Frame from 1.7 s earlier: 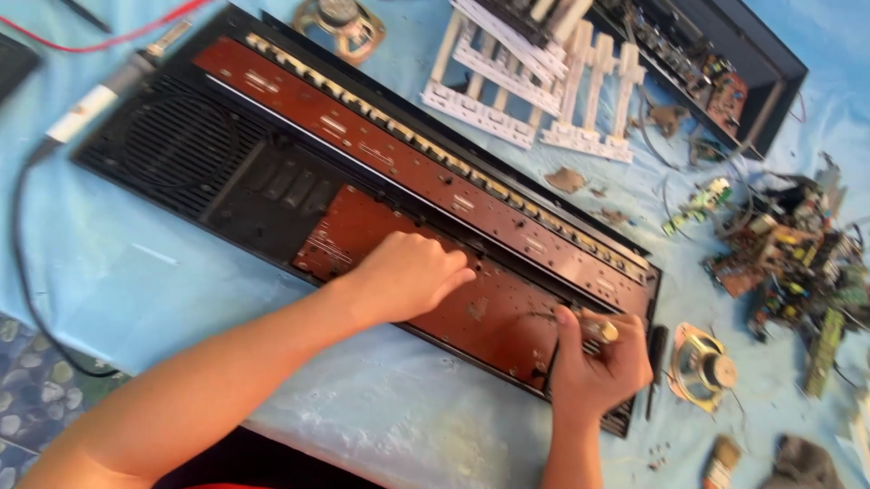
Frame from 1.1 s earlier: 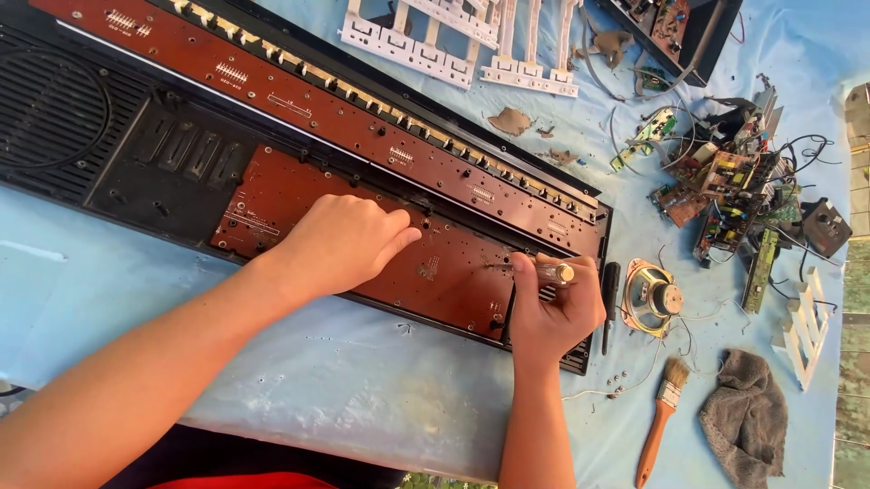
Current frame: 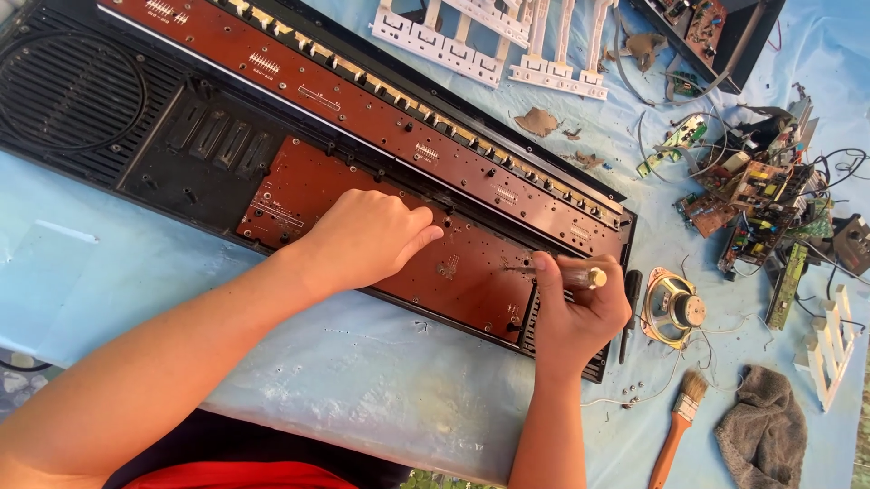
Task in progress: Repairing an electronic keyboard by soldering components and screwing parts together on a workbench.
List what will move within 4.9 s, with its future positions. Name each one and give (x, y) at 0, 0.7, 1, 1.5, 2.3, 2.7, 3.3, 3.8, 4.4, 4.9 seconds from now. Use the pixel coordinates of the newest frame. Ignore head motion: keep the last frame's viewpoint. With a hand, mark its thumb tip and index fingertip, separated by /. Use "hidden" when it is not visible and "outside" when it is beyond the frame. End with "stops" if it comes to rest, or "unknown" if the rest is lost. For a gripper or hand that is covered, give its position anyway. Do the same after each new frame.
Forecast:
clear-handled screwdriver with gold cap: (564, 274) (568, 265) (544, 257) (547, 256) (541, 244) (535, 245) (571, 255) (561, 253) (545, 264) (550, 258)
right hand: (541, 253)/(559, 253) (559, 255)/(559, 248) (536, 249)/(537, 245) (535, 245)/(539, 244) (522, 238)/(521, 228) (516, 240)/(512, 231) (558, 242)/(581, 245) (541, 240)/(567, 243) (518, 247)/(535, 246) (585, 263)/(598, 239)

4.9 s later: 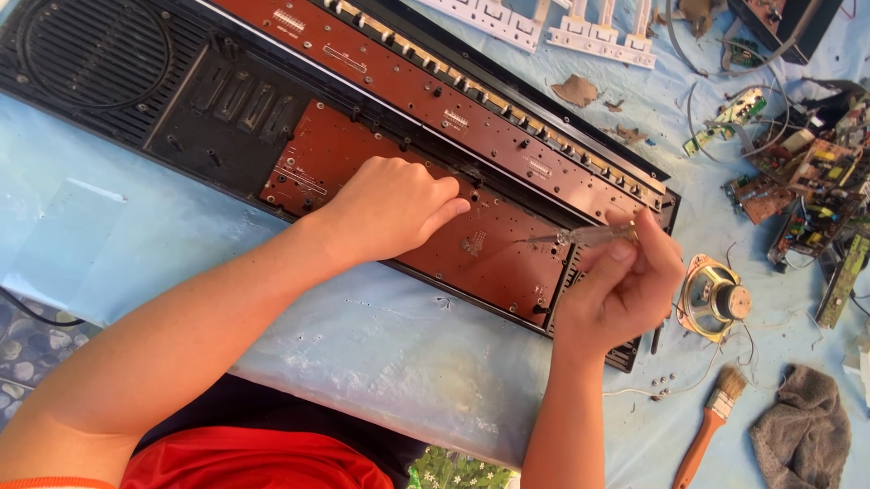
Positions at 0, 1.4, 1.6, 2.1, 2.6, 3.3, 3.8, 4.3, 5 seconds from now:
clear-handled screwdriver with gold cap: (586, 235) (565, 232) (558, 241) (564, 234) (570, 233) (577, 229) (585, 232) (576, 231) (608, 233)
right hand: (625, 241)/(642, 215) (588, 234)/(600, 220) (569, 235)/(590, 241) (560, 232)/(584, 226) (570, 234)/(575, 225) (582, 229)/(575, 213) (586, 225)/(583, 221) (572, 227)/(572, 222) (603, 221)/(612, 226)

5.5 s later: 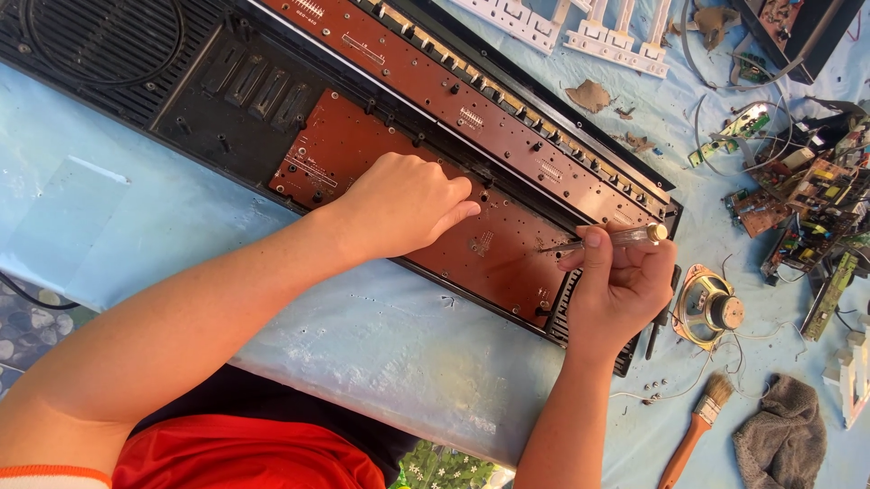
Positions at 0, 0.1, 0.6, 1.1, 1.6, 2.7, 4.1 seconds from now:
clear-handled screwdriver with gold cap: (610, 239) (612, 238) (606, 249) (663, 259) (656, 254) (701, 247) (691, 217)
right hand: (600, 229)/(616, 239) (596, 230)/(611, 236) (588, 232)/(607, 242) (662, 253)/(651, 246) (652, 248)/(639, 241) (714, 263)/(714, 240) (701, 208)/(687, 207)

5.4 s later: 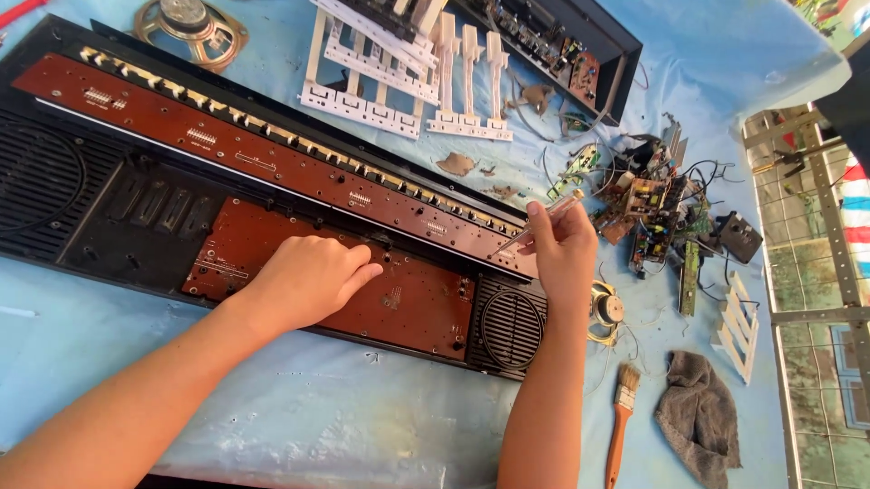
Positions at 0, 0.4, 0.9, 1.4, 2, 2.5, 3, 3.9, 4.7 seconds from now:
clear-handled screwdriver with gold cap: (541, 223) (531, 216) (539, 228) (532, 219) (529, 222) (535, 220) (525, 214) (523, 220) (536, 218)
right hand: (536, 207)/(540, 224) (531, 203)/(561, 172) (578, 204)/(573, 194) (566, 186)/(555, 180) (563, 196)/(556, 186) (563, 193)/(561, 179) (559, 185)/(532, 203) (565, 182)/(530, 203) (584, 186)/(545, 216)

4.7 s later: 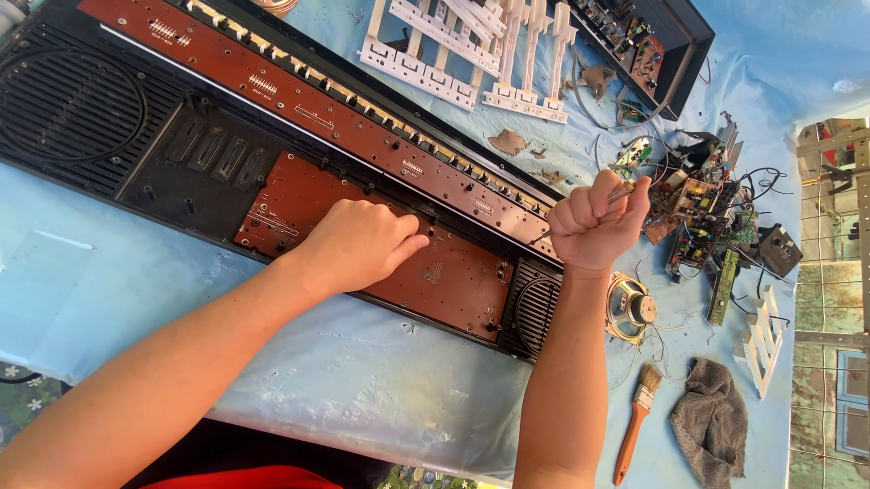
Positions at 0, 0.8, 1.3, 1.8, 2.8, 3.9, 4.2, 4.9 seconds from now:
clear-handled screwdriver with gold cap: (591, 212) (584, 203) (586, 219) (577, 210) (594, 223) (569, 195) (586, 197) (553, 194)
right hand: (651, 185)/(602, 210) (636, 170)/(590, 195) (648, 196)/(596, 214) (614, 173)/(596, 190) (648, 198)/(629, 215) (598, 164)/(567, 191) (641, 169)/(591, 177) (605, 164)/(576, 170)

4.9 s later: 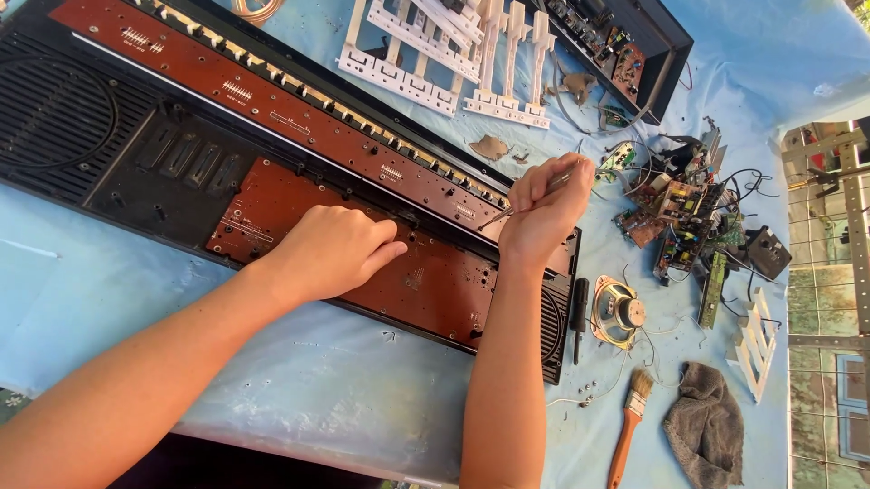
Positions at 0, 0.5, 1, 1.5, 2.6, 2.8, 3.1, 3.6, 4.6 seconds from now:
clear-handled screwdriver with gold cap: (536, 196) (529, 188) (522, 184) (523, 187) (539, 200) (526, 195) (525, 188) (507, 191) (500, 188)
right hand: (586, 165)/(558, 172) (574, 155)/(540, 168) (551, 148)/(527, 161) (559, 150)/(530, 171) (581, 169)/(558, 185) (566, 166)/(539, 190) (557, 161)/(530, 178) (541, 158)/(507, 181) (528, 158)/(499, 190)

